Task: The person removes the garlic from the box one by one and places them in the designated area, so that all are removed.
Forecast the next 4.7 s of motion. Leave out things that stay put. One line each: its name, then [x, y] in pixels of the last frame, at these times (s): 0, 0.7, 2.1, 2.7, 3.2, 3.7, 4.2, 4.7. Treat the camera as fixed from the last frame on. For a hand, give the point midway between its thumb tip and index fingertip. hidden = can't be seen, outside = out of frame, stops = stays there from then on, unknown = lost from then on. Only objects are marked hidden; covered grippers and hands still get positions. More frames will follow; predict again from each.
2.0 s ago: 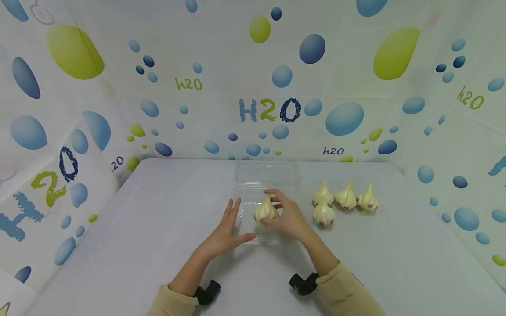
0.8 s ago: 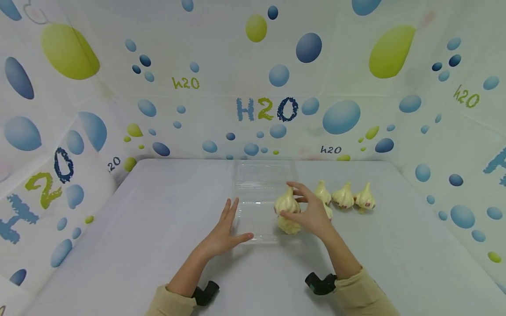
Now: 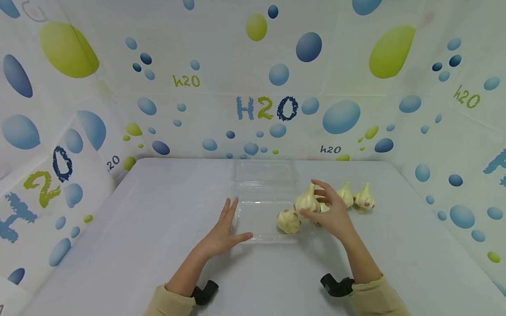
white garlic bulb: [307, 203] [326, 202] [348, 205] [344, 209] stops
right hand: [299, 195] [319, 193] [343, 198] [340, 203] [337, 207] [339, 205] [342, 199] [336, 197]

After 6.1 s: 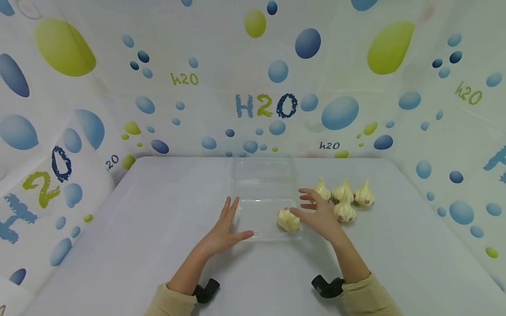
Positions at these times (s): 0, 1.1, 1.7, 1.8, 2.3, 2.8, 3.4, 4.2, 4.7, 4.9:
white garlic bulb: [289, 219] [279, 221] [275, 221] [275, 221] [272, 218] [276, 206] [288, 201] [315, 197] [331, 196] [339, 195]
right hand: [288, 199] [271, 209] [268, 210] [268, 210] [265, 210] [269, 200] [281, 195] [310, 191] [326, 190] [334, 189]

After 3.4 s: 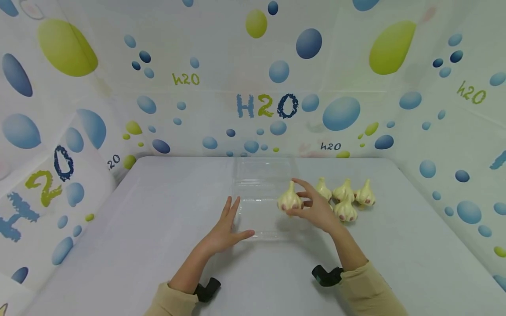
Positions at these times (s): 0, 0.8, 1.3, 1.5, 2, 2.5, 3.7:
white garlic bulb: [289, 200] [316, 196] [332, 196] [340, 195] [358, 194] [367, 197] [369, 210]
right hand: [282, 194] [311, 190] [327, 189] [335, 188] [352, 187] [364, 190] [362, 205]

